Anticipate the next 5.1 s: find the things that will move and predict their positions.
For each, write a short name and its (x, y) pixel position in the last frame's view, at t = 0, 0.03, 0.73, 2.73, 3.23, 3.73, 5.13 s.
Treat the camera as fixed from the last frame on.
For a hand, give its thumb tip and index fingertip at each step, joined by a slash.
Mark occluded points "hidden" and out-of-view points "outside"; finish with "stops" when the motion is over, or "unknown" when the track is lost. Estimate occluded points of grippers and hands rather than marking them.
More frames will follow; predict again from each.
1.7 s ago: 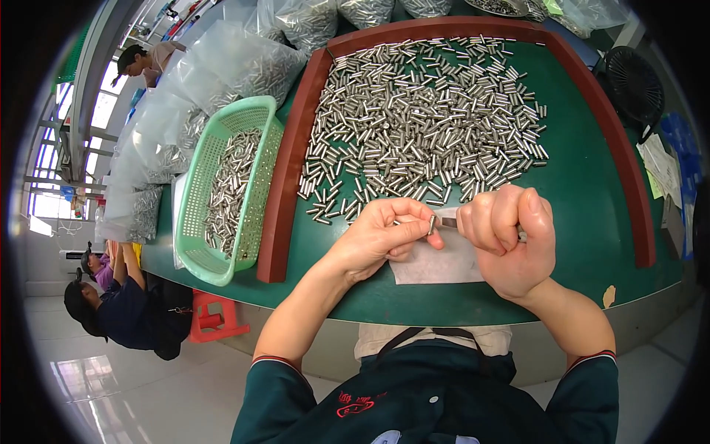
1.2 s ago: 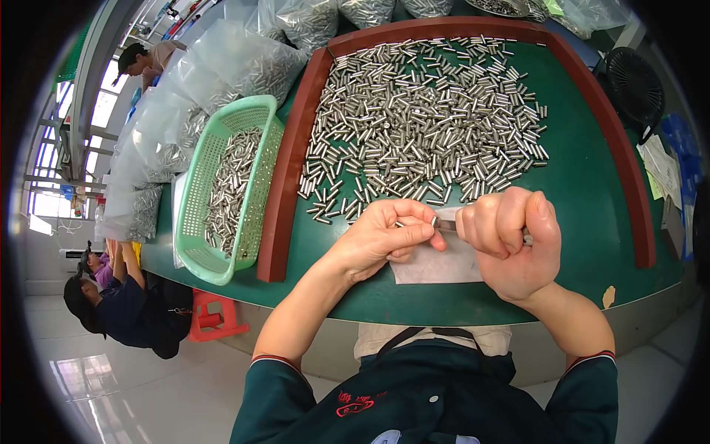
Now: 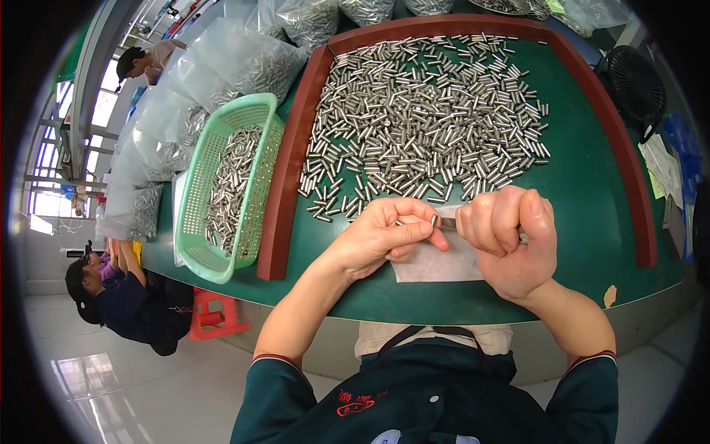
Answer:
right hand: (529, 193)/(514, 247) (528, 193)/(513, 247) (510, 183)/(506, 235) (442, 210)/(452, 248) (442, 193)/(454, 235) (442, 196)/(454, 239) (410, 245)/(424, 139)

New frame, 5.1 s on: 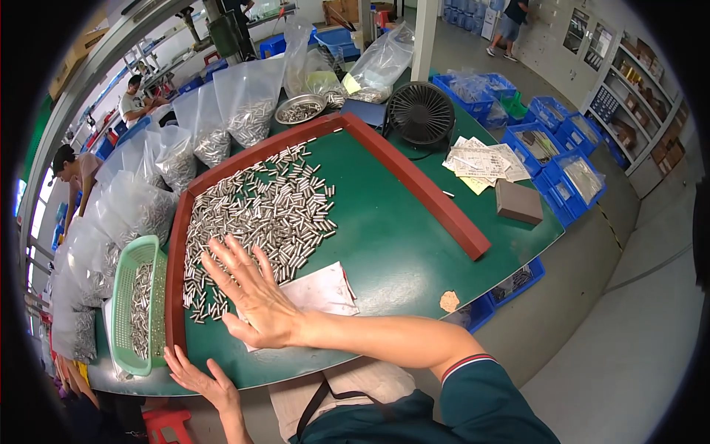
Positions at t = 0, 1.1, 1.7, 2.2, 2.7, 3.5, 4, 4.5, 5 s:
small steel pin: hidden hidden hidden hidden (228, 275) (218, 281) (216, 281) (213, 279) hidden
left hand: (204, 360)/(174, 348) (266, 348)/(245, 325) (226, 310)/(221, 304) (231, 305)/(230, 298) (223, 279)/(224, 278) (213, 283)/(221, 272) (209, 282)/(223, 274) (203, 278)/(215, 275) (127, 302)/(121, 290)
right hand: (230, 319)/(205, 255) (243, 285)/(252, 317) (246, 299)/(257, 319) (247, 300)/(257, 319) (245, 294)/(257, 316) (251, 287)/(259, 313) unknown

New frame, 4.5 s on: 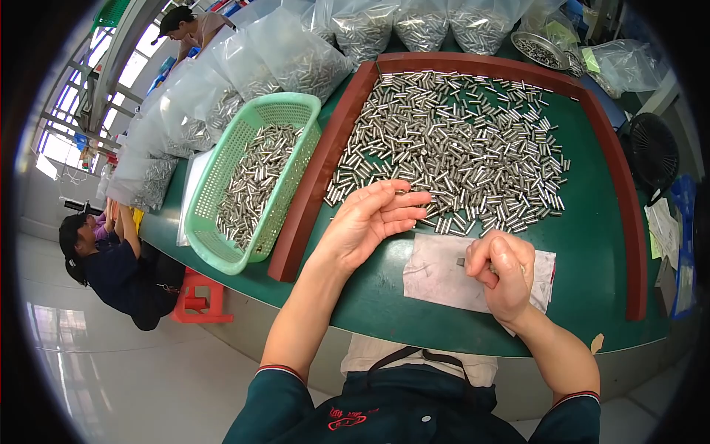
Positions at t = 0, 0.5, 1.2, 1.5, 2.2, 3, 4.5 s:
small steel pin: hidden hidden hidden hidden (419, 210) (402, 209) (449, 268)
left hand: (387, 185)/(404, 186) (250, 178)/(245, 158) (382, 273)/(398, 229) (369, 257)/(357, 213) (412, 214)/(409, 210) (396, 208)/(407, 202) (437, 273)/(436, 268)
right hand: (489, 244)/(472, 276) (489, 246)/(471, 276) (494, 236)/(474, 269) (496, 236)/(476, 269) (485, 238)/(470, 269) (492, 230)/(473, 266) (522, 214)/(511, 266)

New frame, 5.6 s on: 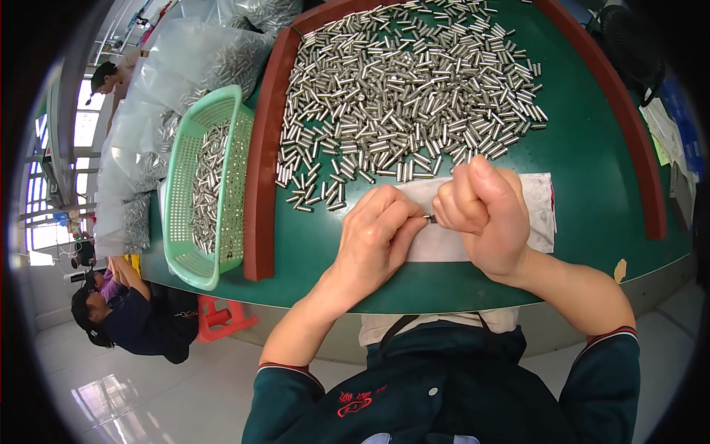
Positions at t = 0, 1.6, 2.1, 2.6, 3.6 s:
small steel pin: (427, 216) (368, 181) (360, 182) (349, 179) (357, 179)
left hand: (416, 221)/(411, 217) (361, 185)/(357, 183) (349, 181)/(361, 177) (342, 178)/(356, 166) (347, 180)/(357, 167)

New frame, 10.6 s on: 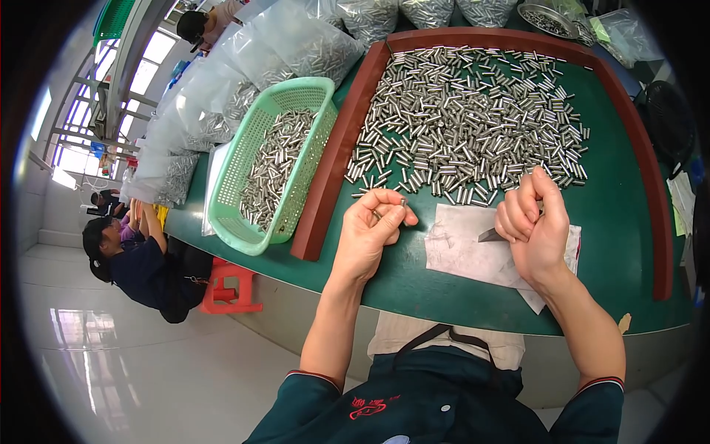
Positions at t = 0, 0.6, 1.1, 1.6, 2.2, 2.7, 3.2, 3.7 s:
small steel pin: (404, 202) (433, 220) (468, 244) (467, 244) (468, 245) (469, 245) (469, 246) (417, 216)
left hand: (398, 206)/(400, 202) (425, 225)/(423, 221) (457, 250)/(455, 245) (456, 250)/(456, 244) (457, 252)/(456, 246) (456, 250)/(458, 244) (457, 252)/(456, 246) (411, 217)/(414, 218)

